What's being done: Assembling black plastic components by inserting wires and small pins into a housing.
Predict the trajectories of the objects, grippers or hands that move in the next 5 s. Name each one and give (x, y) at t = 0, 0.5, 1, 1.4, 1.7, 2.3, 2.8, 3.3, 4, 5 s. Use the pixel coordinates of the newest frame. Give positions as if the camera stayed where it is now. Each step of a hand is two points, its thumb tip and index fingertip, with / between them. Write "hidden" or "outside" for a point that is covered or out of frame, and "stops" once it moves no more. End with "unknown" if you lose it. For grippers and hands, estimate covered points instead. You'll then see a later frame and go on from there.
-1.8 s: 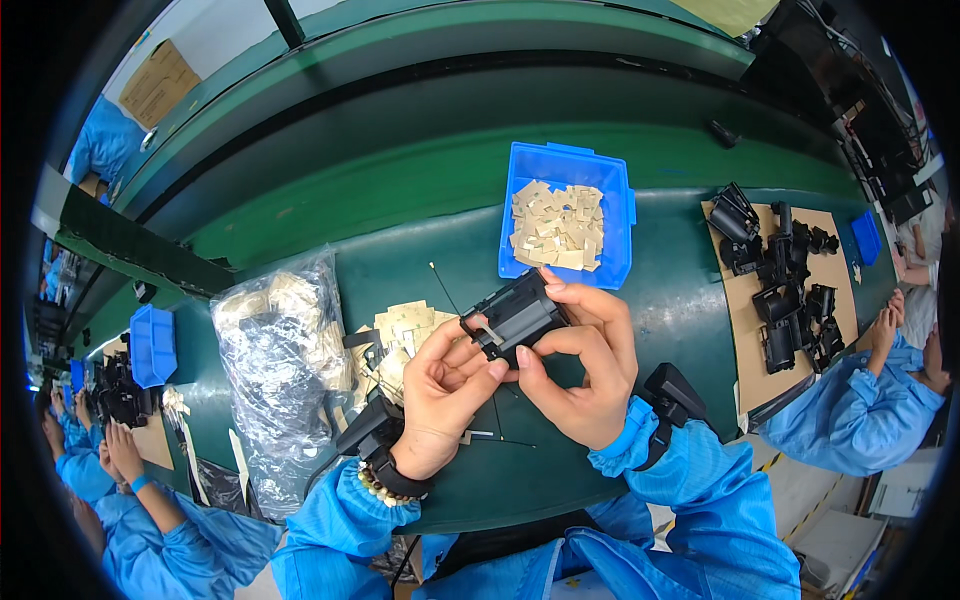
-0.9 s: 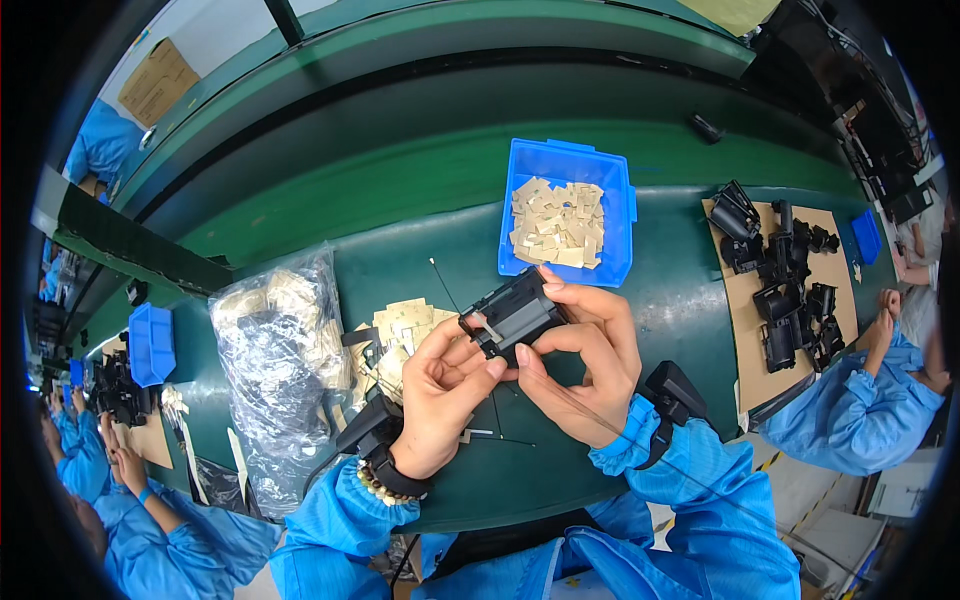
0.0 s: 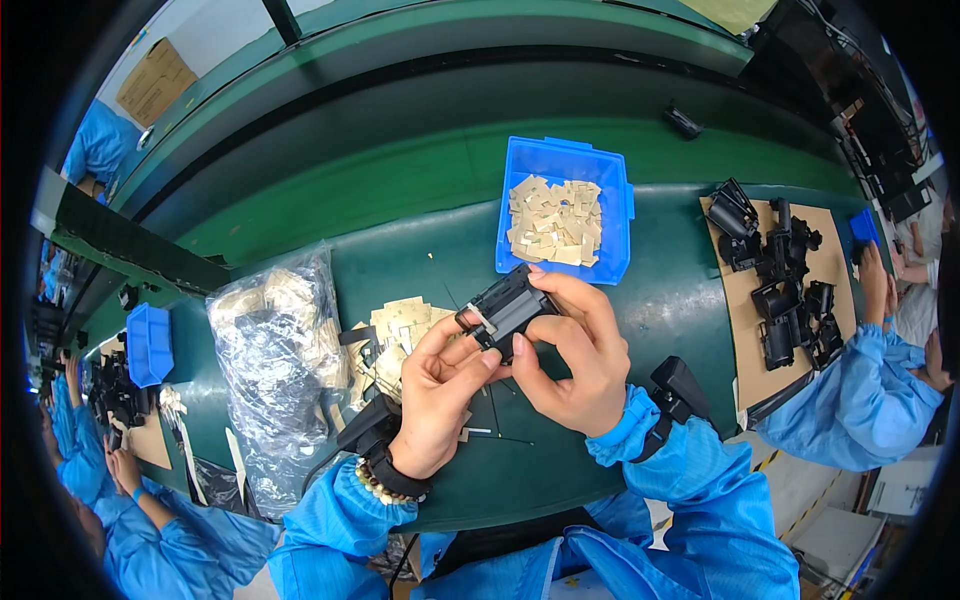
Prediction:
black plastic housing: (507, 310) (507, 309) (511, 310) (511, 315) (503, 309) (505, 315) (493, 319) (491, 322) (572, 244) (512, 313)
flexible antenna strip with thin wire: (478, 325) (476, 322) (479, 322) (479, 323) (471, 316) (483, 333) (494, 348) (475, 342) (555, 254) (506, 300)
left hand: (491, 355)/(484, 312) (487, 353)/(480, 310) (488, 351)/(483, 311) (488, 354)/(481, 311) (478, 344)/(472, 303) (472, 337)/(477, 303) (477, 359)/(460, 343) (455, 344)/(449, 336) (513, 258)/(524, 182) (499, 329)/(449, 228)
right hand: (521, 338)/(531, 327) (511, 334)/(540, 315) (506, 341)/(544, 286) (515, 329)/(540, 280) (509, 330)/(519, 271) (509, 356)/(516, 277) (499, 370)/(514, 289) (490, 361)/(511, 289) (557, 285)/(606, 216) (512, 354)/(542, 283)

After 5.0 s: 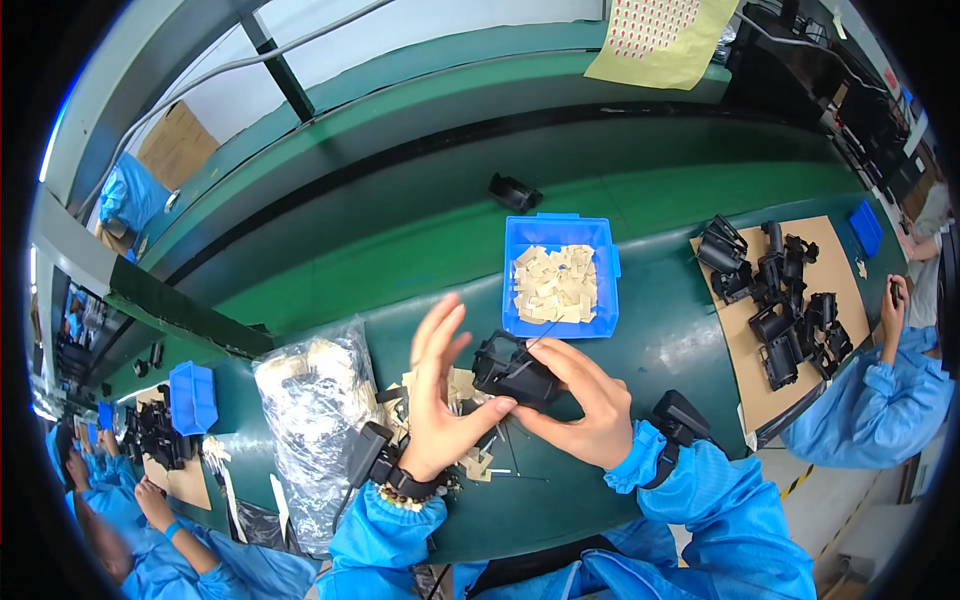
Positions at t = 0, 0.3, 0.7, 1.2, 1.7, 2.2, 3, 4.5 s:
black plastic housing: (516, 371) (510, 386) (509, 383) (512, 385) (510, 386) (518, 375) (547, 379) (468, 232)
flexible antenna strip with thin wire: (510, 360) (500, 370) (507, 363) (500, 375) (494, 374) (500, 359) (527, 371) hidden
left hand: (507, 384)/(456, 305) (495, 385)/(487, 330) (484, 391)/(486, 329) (480, 394)/(484, 342) (479, 392)/(482, 347) (489, 382)/(488, 336) (509, 404)/(508, 350) (427, 241)/(408, 220)
right hand: (520, 405)/(538, 344) (510, 414)/(524, 354) (513, 406)/(526, 346) (515, 410)/(524, 352) (514, 411)/(519, 356) (519, 398)/(525, 339) (530, 394)/(518, 342) (698, 255)/(716, 235)

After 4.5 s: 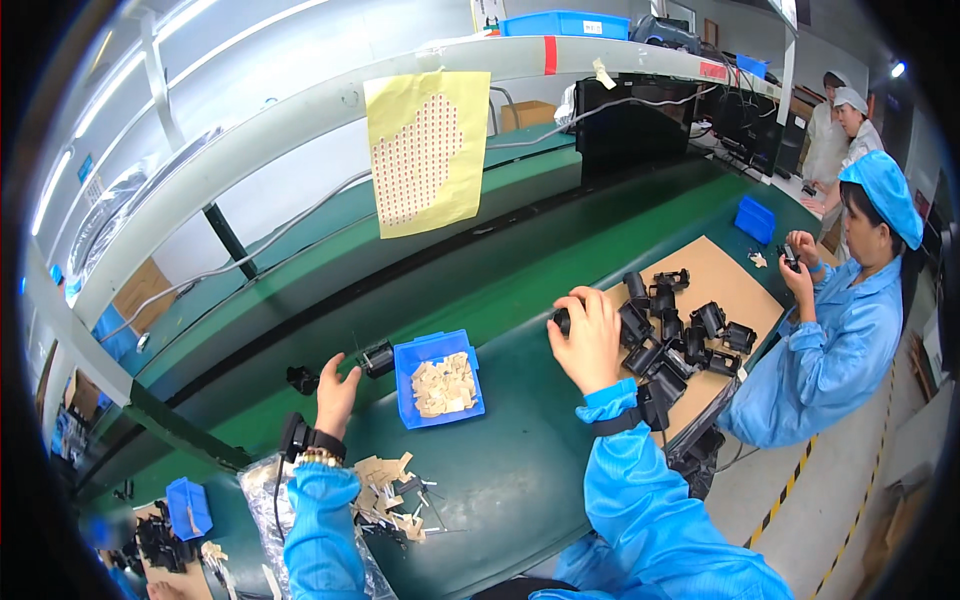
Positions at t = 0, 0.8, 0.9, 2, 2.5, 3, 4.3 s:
black plastic housing: (377, 358) (300, 384) stops
black plastic housing: (569, 319) (486, 486) (491, 492) hidden (467, 499) stops
flexible antenna strip with thin wire: hidden (418, 480) (418, 479) (375, 428) (421, 479) (422, 488) (402, 442)
left hand: (356, 370)/(341, 356) (412, 487)/(408, 473) (415, 487)/(411, 472) (379, 428)/(389, 432) (416, 467)/(410, 462) (424, 474)/(420, 471) (400, 450)/(398, 447)
right hand: (554, 328)/(562, 308) (476, 461)/(479, 465) (485, 475)/(487, 474) (421, 490)/(429, 487) (428, 469)/(423, 453) (426, 483)/(429, 467) (455, 474)/(453, 439)

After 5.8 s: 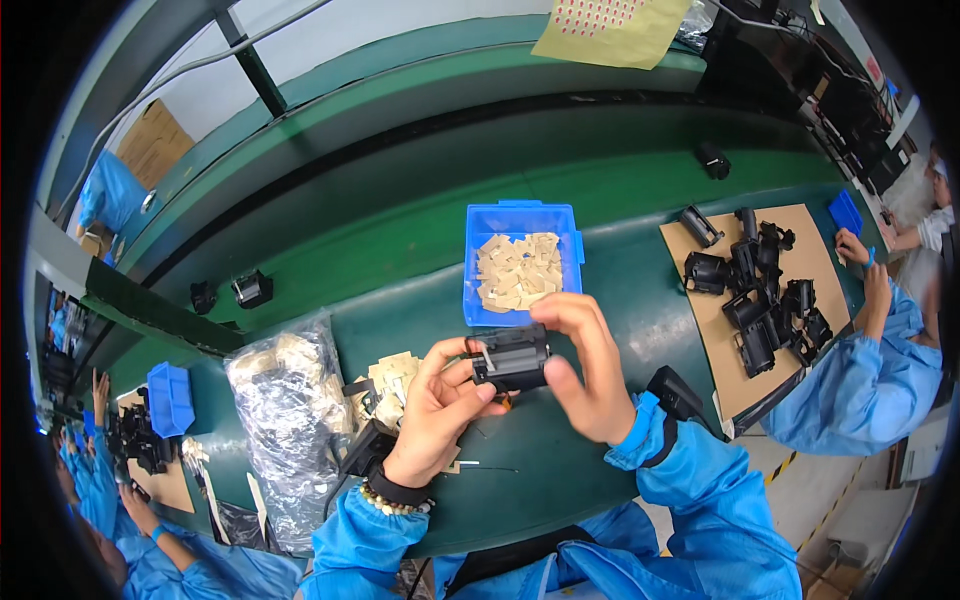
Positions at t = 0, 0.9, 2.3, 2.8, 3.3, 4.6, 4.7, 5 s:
flexible antenna strip with thin wire: (497, 393) (483, 369) stops
left hand: (491, 391)/(484, 345) (503, 401)/(477, 353) (505, 404)/(481, 354) (506, 405)/(483, 357) (505, 402)/(483, 356) (499, 403)/(474, 364) stops
right hand: (534, 362)/(536, 313) (523, 388)/(536, 384) unknown

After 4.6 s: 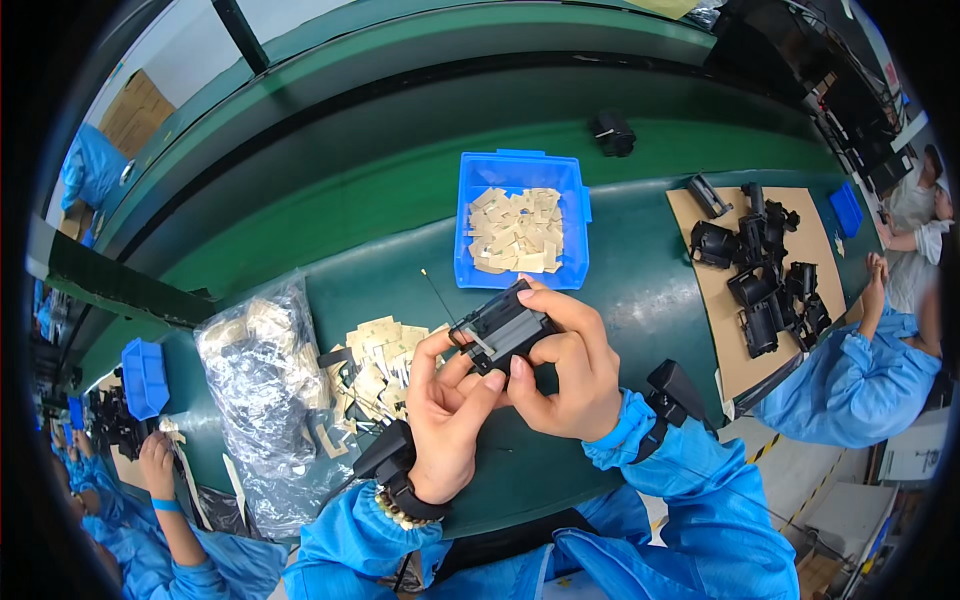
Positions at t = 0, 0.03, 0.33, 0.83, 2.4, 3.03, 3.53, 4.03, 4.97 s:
black plastic housing: (502, 327) (504, 327) (507, 327) (503, 322) (495, 307) (495, 302) (522, 309) (512, 312) (503, 315)
flexible antenna strip with thin wire: (475, 343) (477, 343) (479, 343) (470, 335) (468, 310) (467, 304) (495, 309) (487, 315) (473, 320)
left hand: (496, 375)/(467, 331) (495, 376)/(466, 332) (496, 376)/(469, 330) (487, 366)/(465, 322) (490, 342)/(472, 297) (479, 339)/(462, 297) (506, 344)/(487, 299) (497, 349)/(478, 303) (477, 353)/(455, 301)
right hand: (516, 352)/(539, 349) (515, 352)/(539, 348) (508, 356)/(556, 323) (518, 335)/(540, 309) unknown

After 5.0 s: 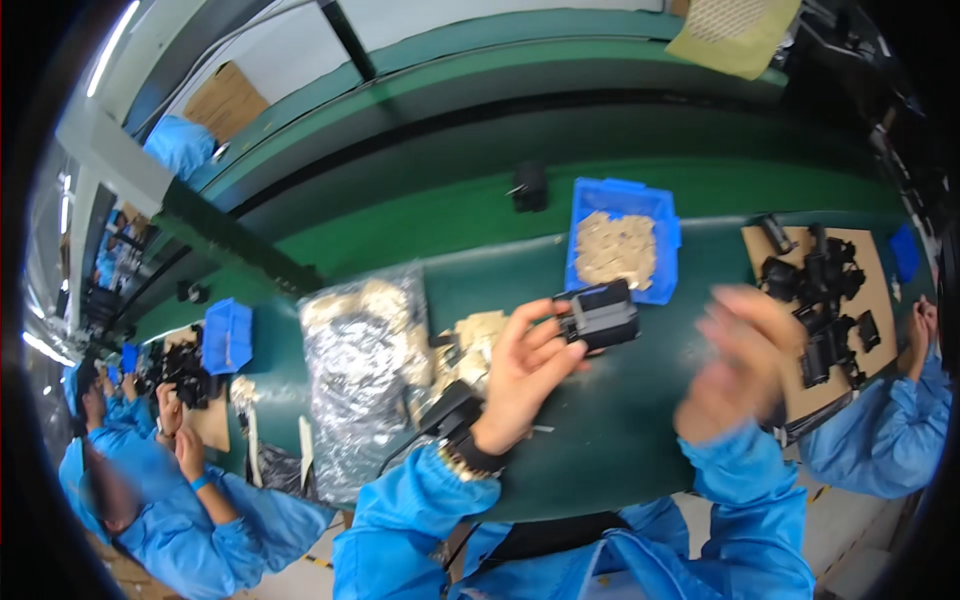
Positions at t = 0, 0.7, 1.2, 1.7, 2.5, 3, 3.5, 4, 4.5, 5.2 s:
black plastic housing: (600, 316) (583, 317) (578, 319) (581, 320) (581, 315) (662, 254) (599, 312) (589, 325) (588, 327) (579, 336)
flexible antenna strip with thin wire: (574, 318) (574, 331) (573, 341) (572, 336) (561, 337) (650, 265) (584, 304) (576, 315) (577, 310) (560, 327)
left hand: (575, 346)/(560, 300) (549, 336)/(554, 303) (549, 344)/(546, 339) (556, 341)/(552, 313) (538, 332)/(540, 328) (587, 265)/(594, 234) (569, 319)/(553, 281) (564, 338)/(563, 279) (562, 343)/(571, 294) (539, 349)/(555, 315)
right hand: (694, 381)/(707, 339) (592, 361)/(598, 290) (579, 365)/(590, 298) (578, 362)/(594, 297) (582, 360)/(606, 287) (653, 292)/(684, 240) (595, 362)/(617, 286) (591, 373)/(603, 299) (596, 366)/(599, 296) (587, 376)/(589, 305)

